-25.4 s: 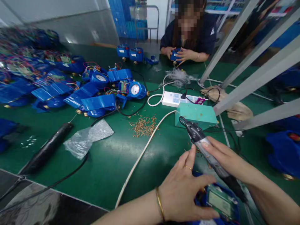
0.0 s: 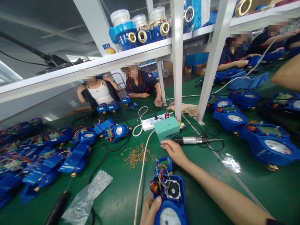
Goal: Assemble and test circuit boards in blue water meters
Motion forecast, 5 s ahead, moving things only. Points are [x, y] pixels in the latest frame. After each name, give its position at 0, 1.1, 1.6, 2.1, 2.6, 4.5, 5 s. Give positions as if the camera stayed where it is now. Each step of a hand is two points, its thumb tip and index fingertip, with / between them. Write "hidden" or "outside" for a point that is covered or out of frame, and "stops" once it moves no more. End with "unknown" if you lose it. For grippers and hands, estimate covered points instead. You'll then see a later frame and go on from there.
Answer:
silver and black electric screwdriver: [190, 141] [194, 143] [201, 145] stops
blue water meter: [170, 201] [185, 197] [186, 205] [186, 200] [187, 203] stops
LCD circuit board in blue holder: [164, 164] [164, 164] [164, 164] [164, 168] [162, 162] [164, 157] [164, 157]
left hand: [160, 191]/[164, 192] [172, 191]/[178, 197] [173, 196]/[179, 202] [160, 167]/[165, 175] [160, 162]/[157, 158] [244, 160]/[241, 157] [226, 139]/[220, 139]
right hand: [163, 145]/[162, 143] [189, 148]/[187, 143] [175, 144]/[171, 140] [171, 160]/[171, 159] [173, 164]/[171, 148] outside unknown

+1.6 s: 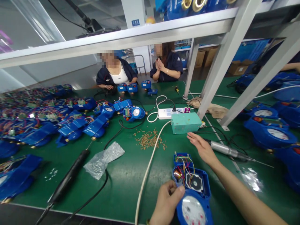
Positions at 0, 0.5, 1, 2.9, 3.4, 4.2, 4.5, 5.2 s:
LCD circuit board in blue holder: [182, 159] [182, 158] [184, 152] [178, 148] [182, 148] [191, 148] stops
left hand: [185, 185]/[186, 192] [174, 156]/[176, 164] [177, 151]/[174, 147] [272, 179]/[268, 176] [288, 151]/[274, 149] [191, 162]/[182, 161] [190, 159]/[184, 159] [186, 158]/[184, 162]
right hand: [193, 139]/[187, 134] [188, 153]/[184, 152] [190, 158]/[188, 142] unknown

